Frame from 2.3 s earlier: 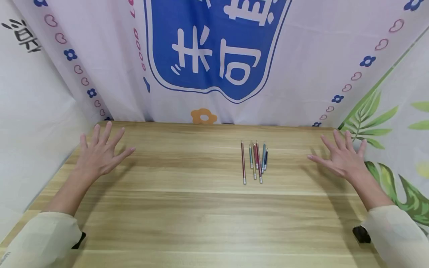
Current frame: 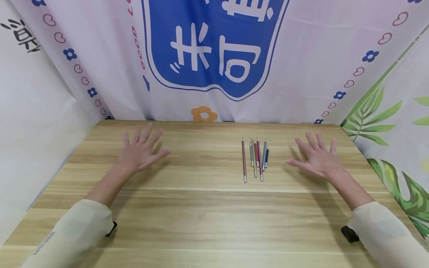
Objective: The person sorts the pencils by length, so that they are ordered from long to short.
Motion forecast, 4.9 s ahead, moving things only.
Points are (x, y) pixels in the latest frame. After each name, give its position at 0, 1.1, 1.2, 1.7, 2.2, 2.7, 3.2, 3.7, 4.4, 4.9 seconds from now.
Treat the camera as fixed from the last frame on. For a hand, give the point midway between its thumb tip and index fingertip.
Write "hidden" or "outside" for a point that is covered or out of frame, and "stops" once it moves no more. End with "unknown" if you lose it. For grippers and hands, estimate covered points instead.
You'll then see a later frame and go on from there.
long dark red pencil: (244, 160) (244, 160) (244, 160) (244, 160) (244, 160) (244, 160) (244, 160) (244, 159) (238, 156) (234, 152)
left hand: (160, 140) (188, 147) (191, 147) (201, 151) (213, 155) (225, 160) (236, 165) (241, 171) (230, 166) (227, 163)
right hand: (286, 149) (277, 151) (276, 151) (273, 153) (271, 154) (268, 157) (266, 161) (263, 164) (259, 168) (259, 169)

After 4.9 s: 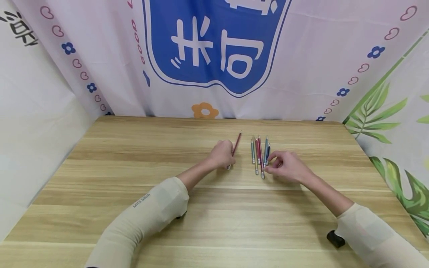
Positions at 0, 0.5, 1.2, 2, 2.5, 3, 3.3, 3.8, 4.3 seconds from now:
long dark red pencil: (235, 150) (233, 149) (219, 143) (200, 140) (189, 140) (177, 141) (171, 142) (165, 141) (160, 141)
left hand: (228, 161) (225, 157) (213, 151) (194, 150) (182, 150) (172, 151) (166, 151) (160, 150) (155, 151)

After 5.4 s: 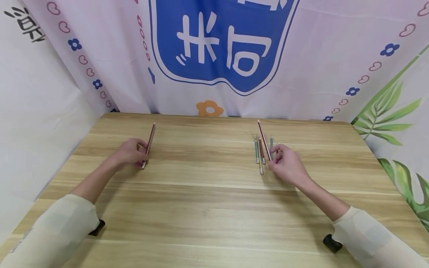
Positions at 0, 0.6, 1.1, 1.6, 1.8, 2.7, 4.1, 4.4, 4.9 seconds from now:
long dark red pencil: (149, 144) (143, 147) stops
long magenta striped pencil: (265, 144) (258, 143) (256, 141) (249, 141) (246, 142) (235, 141) (205, 147) (202, 146) (200, 143)
left hand: (144, 154) (138, 155) (138, 155) (136, 155) (135, 155) (137, 144) stops
right hand: (265, 158) (257, 159) (253, 158) (245, 158) (243, 158) (233, 159) (207, 159) (201, 159) (197, 159)

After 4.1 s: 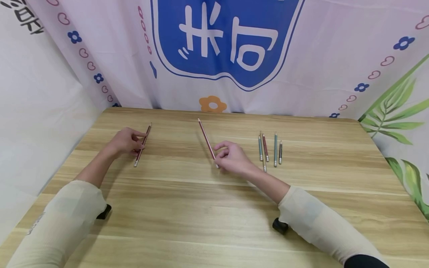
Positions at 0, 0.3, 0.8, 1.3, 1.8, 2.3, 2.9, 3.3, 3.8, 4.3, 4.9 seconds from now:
long magenta striped pencil: (208, 144) (204, 143) (202, 140) (196, 140) (190, 142) (184, 143) (177, 143) (170, 145) (166, 146) (162, 145) (158, 144)
right hand: (209, 156) (203, 156) (199, 156) (193, 149) (187, 150) (181, 150) (173, 151) (166, 153) (161, 153) (157, 152) (152, 150)

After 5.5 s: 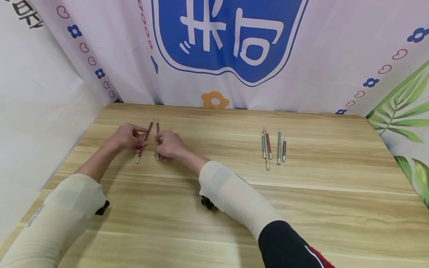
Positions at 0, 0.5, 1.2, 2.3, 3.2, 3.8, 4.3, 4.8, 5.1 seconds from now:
left hand: (141, 137) (142, 137) (142, 137) (142, 137) (144, 137) (147, 134) (161, 132) (176, 135) (188, 137)
right hand: (150, 144) (150, 145) (146, 147) (152, 144) (175, 145) (199, 146) (224, 145) (242, 147) (250, 147)

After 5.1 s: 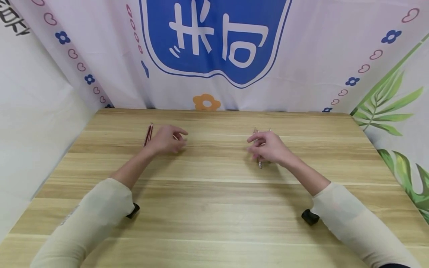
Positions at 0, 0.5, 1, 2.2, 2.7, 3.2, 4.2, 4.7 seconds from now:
left hand: (181, 139) (200, 142) (218, 148) (253, 163) (250, 162) (247, 163) (245, 162) (242, 158)
right hand: (242, 146) (250, 146) (257, 145) (264, 146) stops

